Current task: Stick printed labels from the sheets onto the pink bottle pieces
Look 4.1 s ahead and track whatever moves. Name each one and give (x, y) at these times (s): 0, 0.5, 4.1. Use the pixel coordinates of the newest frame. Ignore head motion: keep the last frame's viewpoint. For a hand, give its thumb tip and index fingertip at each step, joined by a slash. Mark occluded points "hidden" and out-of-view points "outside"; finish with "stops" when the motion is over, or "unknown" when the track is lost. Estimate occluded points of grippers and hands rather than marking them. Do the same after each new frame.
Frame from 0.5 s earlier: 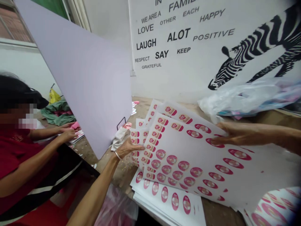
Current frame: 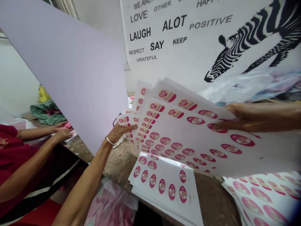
stack of pink label sheets: (193, 132) (184, 147) (175, 190)
left hand: (137, 128)/(138, 120) (138, 132)/(137, 126) (140, 166)/(144, 155)

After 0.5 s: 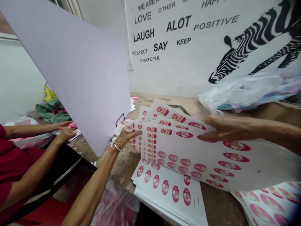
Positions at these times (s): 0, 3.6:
stack of pink label sheets: (190, 149) (180, 194)
left hand: (141, 132)/(141, 126) (144, 168)/(148, 156)

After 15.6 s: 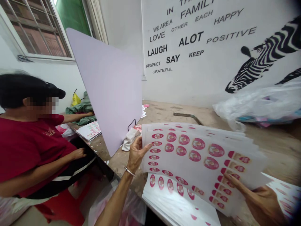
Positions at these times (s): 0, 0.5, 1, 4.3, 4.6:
stack of pink label sheets: (198, 164) (199, 169) (188, 166) hidden (188, 161)
left hand: (152, 146)/(149, 139) (150, 127)/(141, 127) (145, 128)/(139, 125) unknown

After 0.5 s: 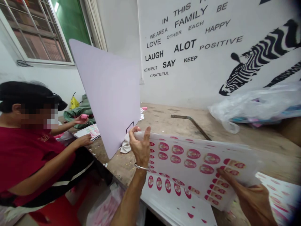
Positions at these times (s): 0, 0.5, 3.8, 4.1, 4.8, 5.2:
stack of pink label sheets: (194, 166) (184, 164) hidden (184, 159) (188, 160) (193, 155)

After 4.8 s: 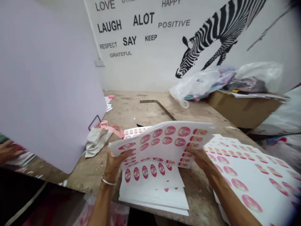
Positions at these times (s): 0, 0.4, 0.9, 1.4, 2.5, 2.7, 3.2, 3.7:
stack of pink label sheets: (160, 144) (164, 139) (162, 149) (156, 132) (153, 141) (153, 132) (152, 101) (147, 114)
left hand: (129, 150)/(126, 144) (132, 149)/(128, 143) (131, 153)/(128, 149) (130, 137)/(126, 130) (131, 149)/(128, 142) (132, 133)/(130, 129) (129, 116)/(133, 119) (147, 126)/(147, 125)
right hand: (187, 146)/(185, 141) (187, 145)/(187, 143) (184, 152)/(184, 148) (182, 136)/(180, 131) (183, 147)/(177, 141) (178, 135)/(174, 131) (165, 104)/(164, 103) (157, 111)/(156, 113)

